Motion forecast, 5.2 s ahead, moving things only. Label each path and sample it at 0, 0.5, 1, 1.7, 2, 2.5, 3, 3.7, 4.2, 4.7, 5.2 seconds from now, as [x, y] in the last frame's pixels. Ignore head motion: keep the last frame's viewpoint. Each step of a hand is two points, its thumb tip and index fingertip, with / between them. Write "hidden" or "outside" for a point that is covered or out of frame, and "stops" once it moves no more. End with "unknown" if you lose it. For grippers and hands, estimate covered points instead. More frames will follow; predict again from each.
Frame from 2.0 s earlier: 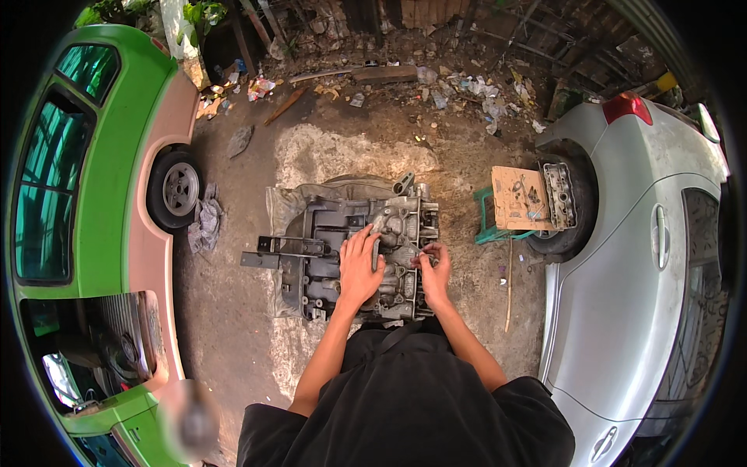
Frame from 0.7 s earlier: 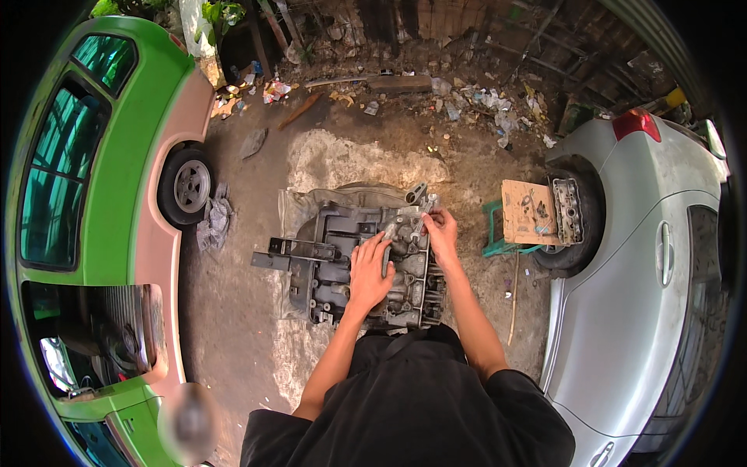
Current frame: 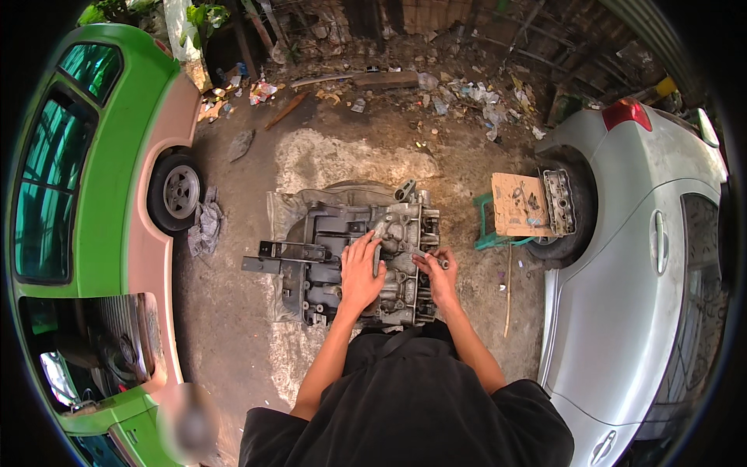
silver metal wrench: [430, 257] [423, 259] [408, 217] [435, 234] [432, 258] [424, 260] [428, 257] [420, 255] [399, 224] [428, 248] [423, 260]
left hand: [380, 263]/[378, 240] [381, 263]/[378, 240] [381, 263]/[378, 240] [376, 267]/[376, 243] [379, 266]/[376, 244] [377, 265]/[376, 244] [381, 266]/[381, 246] [380, 268]/[383, 254] stops
right hand: [427, 253]/[433, 255] [419, 254]/[425, 256] [404, 225]/[410, 223] [429, 232]/[437, 231] [429, 257]/[436, 259] [420, 255]/[426, 259] [426, 251]/[431, 254] [418, 246]/[424, 250] [398, 229]/[404, 223] [424, 243]/[432, 245] [420, 255]/[427, 260]

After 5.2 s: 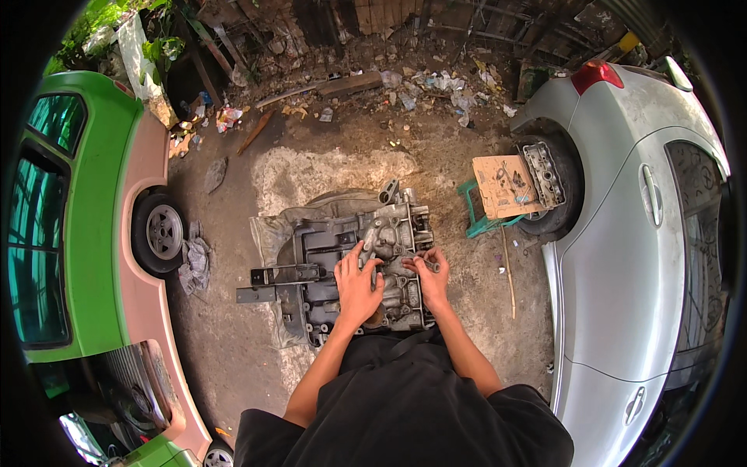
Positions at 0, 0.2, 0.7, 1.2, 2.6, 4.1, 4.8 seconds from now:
silver metal wrench: [420, 259] [416, 259] [408, 226] [415, 216] [420, 248] [418, 261] [398, 222]
right hand: [415, 255]/[423, 259] [413, 256]/[421, 260] [403, 235]/[409, 230] [410, 221]/[417, 213] [415, 242]/[418, 241] [415, 253]/[421, 258] [396, 232]/[402, 226]

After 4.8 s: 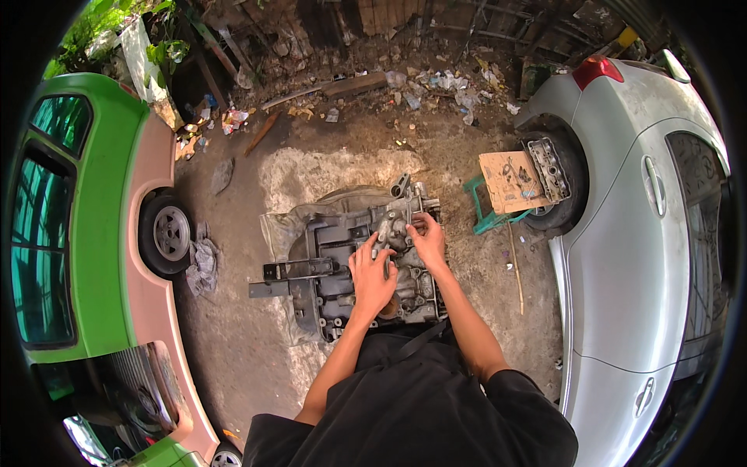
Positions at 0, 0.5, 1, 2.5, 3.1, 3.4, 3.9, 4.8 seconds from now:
silver metal wrench: [410, 216] [438, 224] [431, 253] [404, 211] [431, 255] [430, 254] [429, 251] [416, 207]
right hand: [408, 226]/[414, 220] [429, 222]/[438, 222] [427, 248]/[435, 253] [405, 223]/[410, 217] [423, 247]/[431, 255] [422, 248]/[430, 255] [421, 244]/[428, 250] [414, 211]/[417, 220]

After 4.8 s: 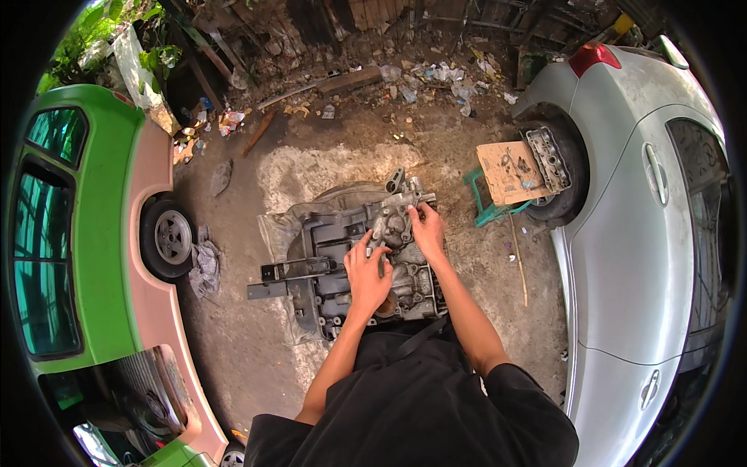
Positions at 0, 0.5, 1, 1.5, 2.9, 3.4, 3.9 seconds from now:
silver metal wrench: [412, 202] [436, 215] [435, 249] [430, 258] [439, 230] [433, 248] [430, 249]
right hand: [410, 206]/[413, 215] [432, 209]/[429, 215] [439, 246]/[430, 241] [433, 253]/[426, 244] [434, 223]/[429, 224] [431, 246]/[425, 241] [427, 245]/[425, 242]

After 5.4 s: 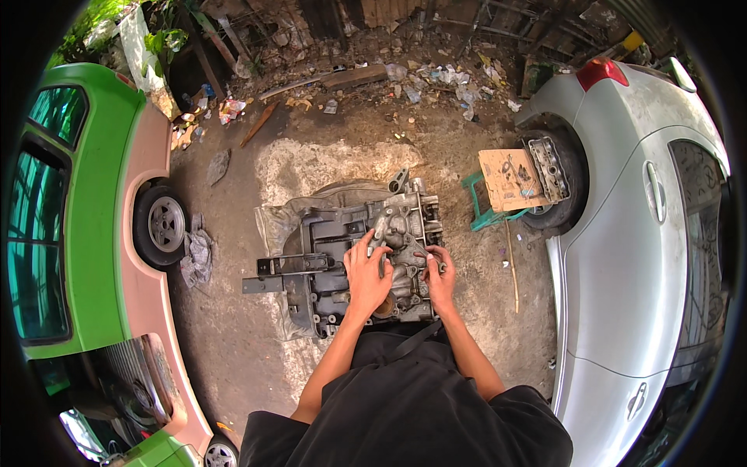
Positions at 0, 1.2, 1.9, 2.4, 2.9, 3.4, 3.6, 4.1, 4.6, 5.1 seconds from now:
silver metal wrench: [428, 258] [428, 203] [432, 253] [431, 254] [426, 253] [402, 207] [418, 203] [438, 249] [425, 254] [424, 220]
right hand: [429, 253]/[426, 248] [423, 201]/[422, 205] [428, 249]/[432, 249] [428, 251]/[431, 252] [423, 248]/[425, 251] [402, 213]/[409, 218] [411, 205]/[414, 208] [437, 243]/[439, 247] [427, 248]/[429, 251] [419, 222]/[422, 227]

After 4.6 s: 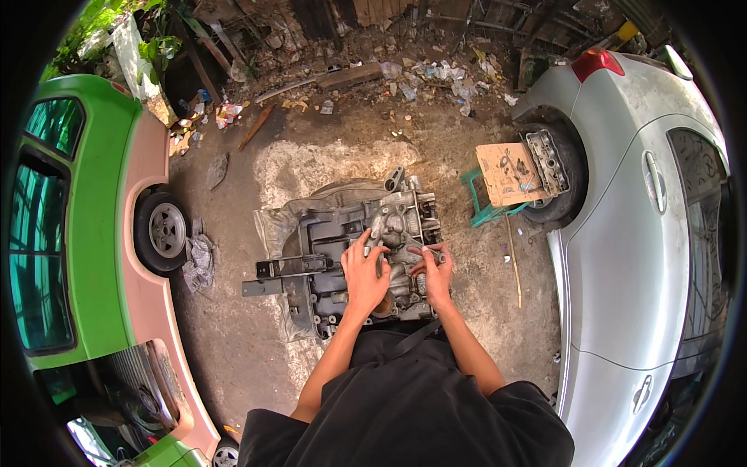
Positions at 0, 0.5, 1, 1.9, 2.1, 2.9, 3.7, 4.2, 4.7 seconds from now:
silver metal wrench: [424, 252] [421, 218] [429, 203] [428, 253] [428, 252] [398, 207] [428, 254] [426, 253] [429, 238]
right hand: [425, 246]/[427, 249] [417, 220]/[420, 225] [422, 205]/[423, 212] [426, 246]/[428, 251] [425, 246]/[427, 251] [398, 217]/[405, 221] [422, 247]/[426, 253] [420, 248]/[426, 253] [417, 232]/[423, 237]

